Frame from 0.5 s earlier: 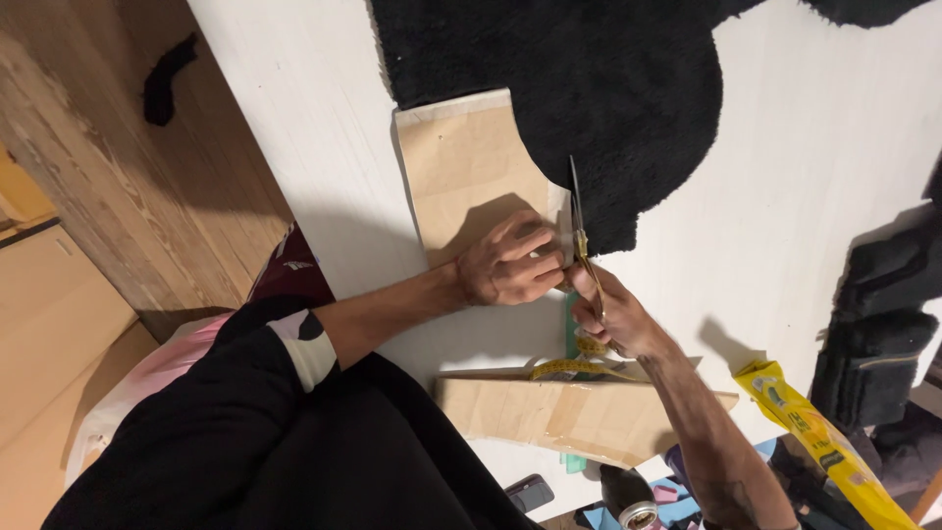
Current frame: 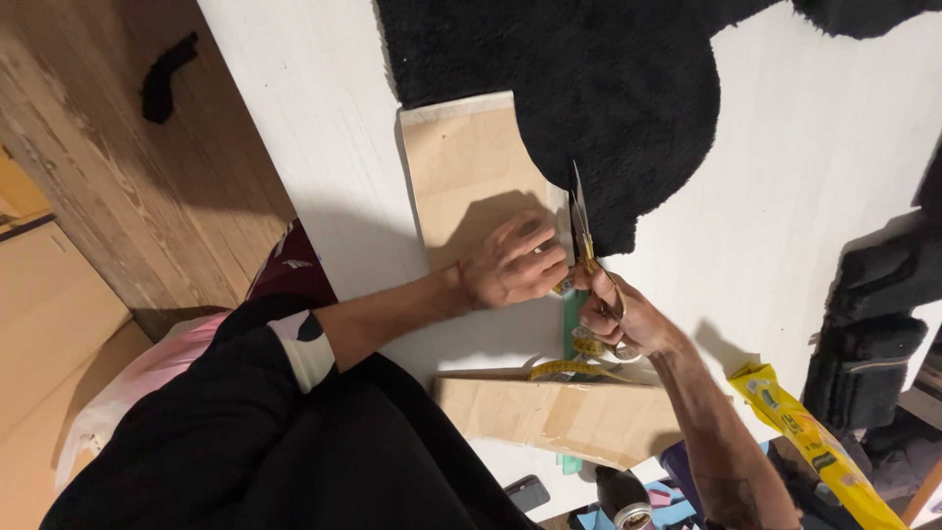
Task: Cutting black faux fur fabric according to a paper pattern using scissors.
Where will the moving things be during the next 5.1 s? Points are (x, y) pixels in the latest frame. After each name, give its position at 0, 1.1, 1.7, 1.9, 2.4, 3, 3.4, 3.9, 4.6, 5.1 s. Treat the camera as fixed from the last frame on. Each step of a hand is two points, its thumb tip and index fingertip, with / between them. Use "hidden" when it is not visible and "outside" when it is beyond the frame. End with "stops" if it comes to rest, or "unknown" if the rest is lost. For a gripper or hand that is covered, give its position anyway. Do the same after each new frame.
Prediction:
gold-handled scissors: (586, 244) (649, 248) (647, 251) (647, 248) (634, 252) (618, 251) (610, 262) (603, 278) (590, 275) (571, 249)
tan paper pattern with curved edge: (481, 185) (521, 223) (527, 221) (526, 218) (528, 223) (531, 224) (530, 236) (532, 249) (528, 254) (520, 257)
left hand: (561, 278)/(560, 268) (525, 298)/(542, 232) (530, 300)/(547, 230) (527, 297)/(545, 228) (528, 301)/(545, 230) (531, 300)/(551, 225) (528, 293)/(540, 217) (534, 300)/(545, 215) (532, 301)/(540, 215) (525, 301)/(535, 218)
right hand: (610, 272)/(577, 294) (666, 287)/(680, 286) (667, 290)/(672, 291) (669, 286)/(673, 291) (652, 290)/(656, 294) (633, 290)/(631, 299) (620, 296)/(620, 307) (605, 303)/(588, 307) (589, 297)/(579, 304) (584, 286)/(564, 293)

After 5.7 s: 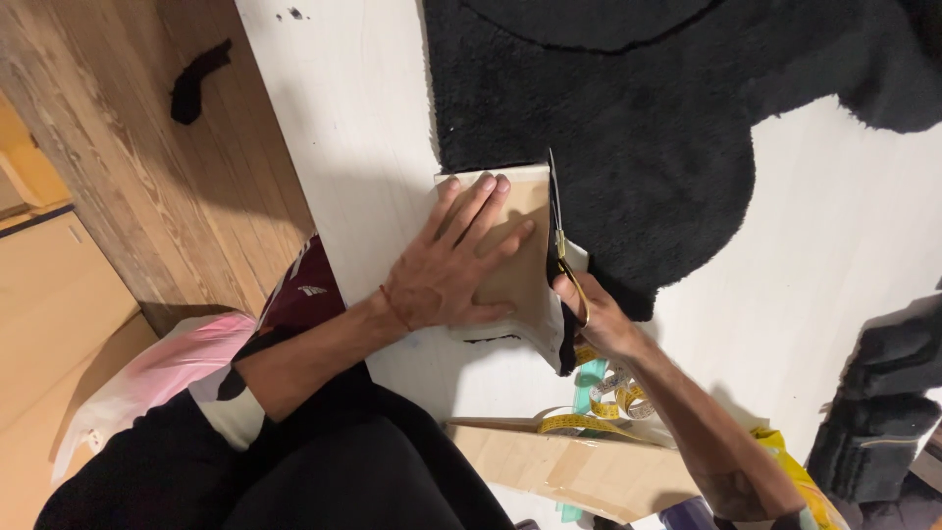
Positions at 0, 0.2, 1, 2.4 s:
gold-handled scissors: (561, 244) (561, 240) (563, 223) outside
tan paper pattern with curved edge: (509, 264) (510, 265) (517, 270) (461, 107)
left hand: (520, 312)/(528, 220) (519, 311)/(528, 220) (515, 317)/(524, 225) (375, 80)/(361, 12)
right hand: (564, 283)/(539, 283) (567, 280)/(546, 262) (568, 263)/(539, 253) (585, 98)/(602, 81)

